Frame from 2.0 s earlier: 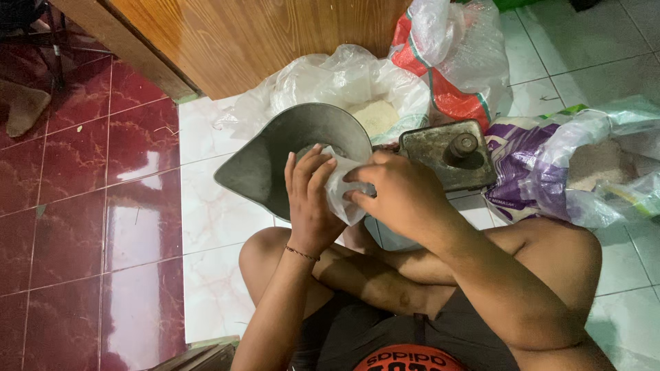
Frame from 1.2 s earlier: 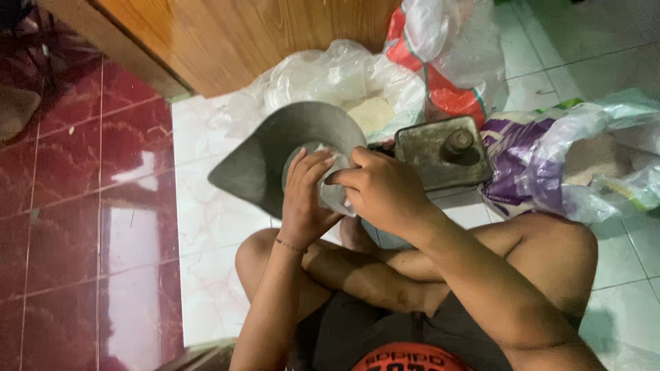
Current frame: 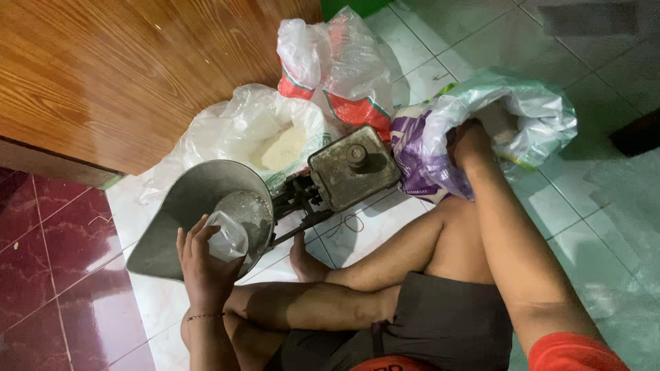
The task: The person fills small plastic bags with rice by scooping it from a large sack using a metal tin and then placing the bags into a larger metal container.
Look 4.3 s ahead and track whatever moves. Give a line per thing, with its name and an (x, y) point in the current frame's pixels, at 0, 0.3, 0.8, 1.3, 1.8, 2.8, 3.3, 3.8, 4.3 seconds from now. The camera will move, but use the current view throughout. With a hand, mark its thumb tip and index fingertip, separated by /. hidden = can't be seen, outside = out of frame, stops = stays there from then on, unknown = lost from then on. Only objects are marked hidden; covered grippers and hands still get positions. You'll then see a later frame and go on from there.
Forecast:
small clear plastic bag: (227, 237) (226, 237) (225, 239) (227, 238) (227, 235) (216, 217) (216, 223) stops
rusty metal tin: hidden hidden (455, 138) (473, 127) (478, 142) (268, 166) (202, 186) (190, 195) (184, 199)
left hand: (240, 251)/(219, 233) (239, 257)/(217, 231) (244, 253)/(193, 220) (243, 256)/(202, 218) (239, 253)/(207, 217) (240, 232)/(193, 199) (234, 234)/(197, 204) stops
right hand: (439, 139)/(448, 125) (436, 135)/(445, 123) (441, 141)/(450, 130) (463, 124)/(473, 128) (495, 135)/(502, 134) (280, 175)/(293, 130) (211, 209)/(218, 163) (200, 228)/(200, 177) (194, 230)/(189, 183)

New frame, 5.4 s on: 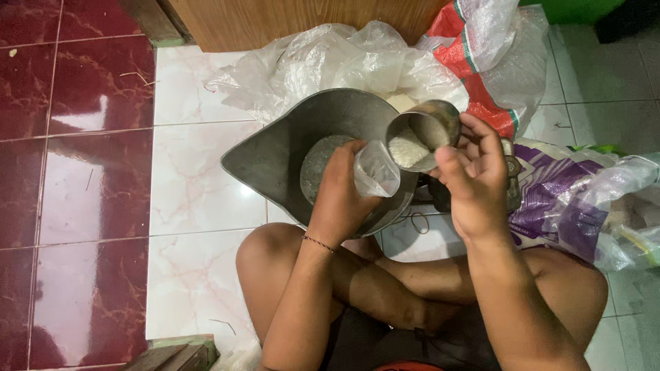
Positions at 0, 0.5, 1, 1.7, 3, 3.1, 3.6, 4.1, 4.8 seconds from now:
small clear plastic bag: (376, 170) (376, 177) (368, 178) (380, 186) (371, 186) (371, 187) (371, 187) (370, 188) (362, 188)
rusty metal tin: (423, 135) (636, 203) (633, 221) hidden (406, 154) (405, 154) (404, 156) (401, 157) (394, 162)
left hand: (380, 194)/(366, 143) (386, 203)/(371, 153) (367, 175)/(347, 161) (375, 186)/(364, 161) (362, 178)/(356, 167) stops
right hand: (445, 148)/(465, 120) outside/(638, 211) (634, 220)/outside (609, 258)/(608, 263) (393, 196)/(438, 155) (392, 196)/(437, 155) (390, 197)/(435, 157) (390, 197)/(431, 162) (384, 198)/(425, 168)

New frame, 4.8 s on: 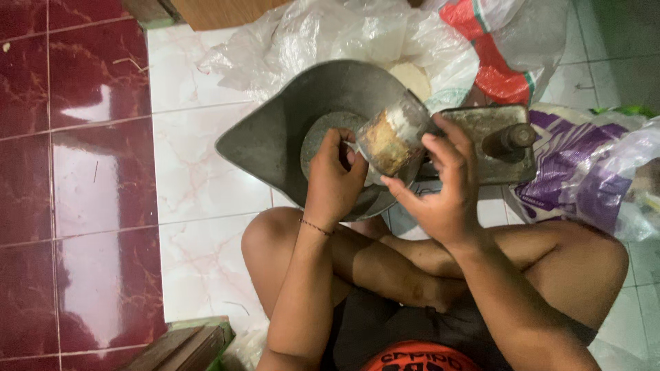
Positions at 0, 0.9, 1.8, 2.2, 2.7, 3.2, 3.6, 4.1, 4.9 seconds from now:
small clear plastic bag: (363, 165) (369, 165) (378, 158) (381, 160) (385, 162) (382, 164) (385, 163) (388, 173) (384, 161)
rusty metal tin: (395, 135) (403, 135) outside (642, 168) (628, 165) outside outside (478, 171) (458, 142)
left hand: (360, 156)/(355, 145) (364, 158)/(359, 145) (383, 159)/(362, 135) (386, 149)/(358, 130) (395, 156)/(365, 137) (385, 154)/(366, 136) (389, 150)/(368, 139) (388, 163)/(386, 154) (382, 169)/(354, 145)
right hand: (386, 175)/(428, 139) (388, 178)/(444, 137) outside (616, 176)/(652, 165) (616, 163)/(623, 158) outside outside (515, 172)/(493, 160) (461, 169)/(498, 131)

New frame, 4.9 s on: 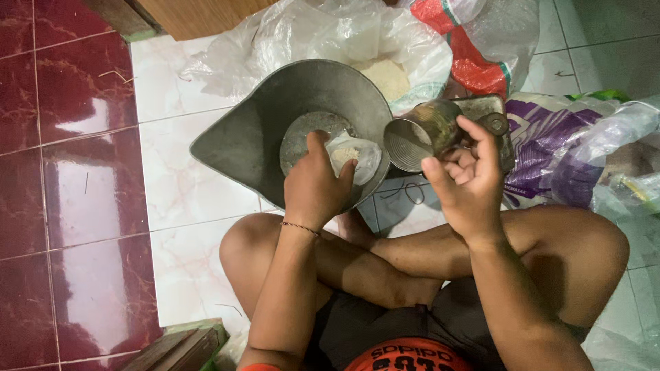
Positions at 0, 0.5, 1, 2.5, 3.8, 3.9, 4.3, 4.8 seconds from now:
small clear plastic bag: (355, 158) (358, 157) (356, 158) (341, 165) (358, 153) (359, 153) (362, 156) (366, 156)
rusty metal tin: (423, 135) (394, 124) (385, 127) (369, 135) (534, 147) (573, 158) (633, 174) (598, 158)
left hand: (353, 165)/(325, 143) (354, 171)/(341, 143) (353, 171)/(342, 140) (349, 171)/(341, 136) (354, 158)/(343, 129) (355, 156)/(341, 128) (364, 150)/(339, 127) (373, 150)/(344, 131)
right hand: (426, 161)/(460, 123) (386, 168)/(429, 120) (377, 170)/(413, 128) (367, 171)/(393, 147) (555, 182)/(574, 150) (600, 186)/(621, 158) (623, 171)/outside (589, 161)/(602, 155)

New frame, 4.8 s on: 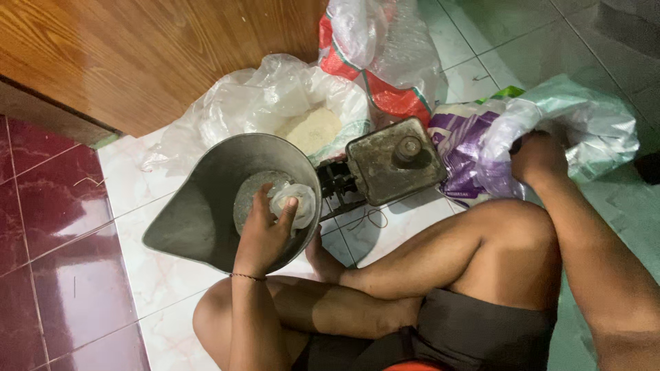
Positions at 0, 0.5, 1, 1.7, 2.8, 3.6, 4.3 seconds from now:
small clear plastic bag: (295, 204) (294, 203) (292, 204) (292, 205) (284, 207) stops
rusty metal tin: (522, 144) (526, 142) (534, 136) (543, 137) (411, 149) (307, 178) (302, 179)
left hand: (295, 199)/(272, 186) (283, 216)/(278, 187) (286, 209)/(275, 187) (286, 206)/(276, 183) (275, 214)/(266, 198) stops
right hand: (514, 149)/(525, 141) (517, 150)/(526, 141) (519, 144)/(535, 129) (531, 127)/(537, 123) (427, 177)/(449, 139) (315, 218)/(329, 181) (309, 218)/(324, 185)

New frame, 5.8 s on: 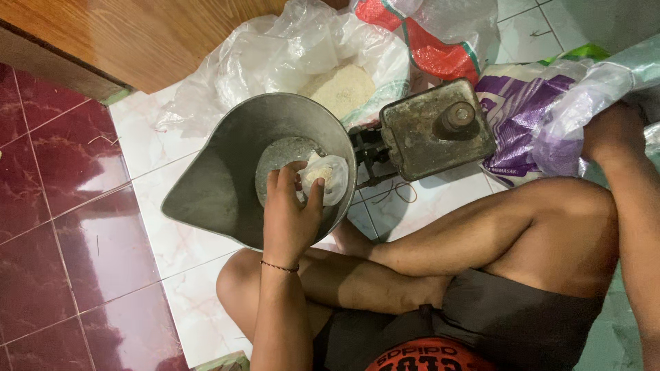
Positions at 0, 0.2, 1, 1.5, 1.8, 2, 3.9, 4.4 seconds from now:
rusty metal tin: hidden hidden (655, 144) (423, 137) (358, 144) (343, 153) hidden hidden
left hand: (320, 183)/(304, 166) (322, 183)/(308, 165) (314, 186)/(296, 169) (313, 183)/(302, 179) (312, 180)/(306, 184) (312, 180)/(308, 187) (318, 185)/(305, 174) (320, 185)/(308, 173)

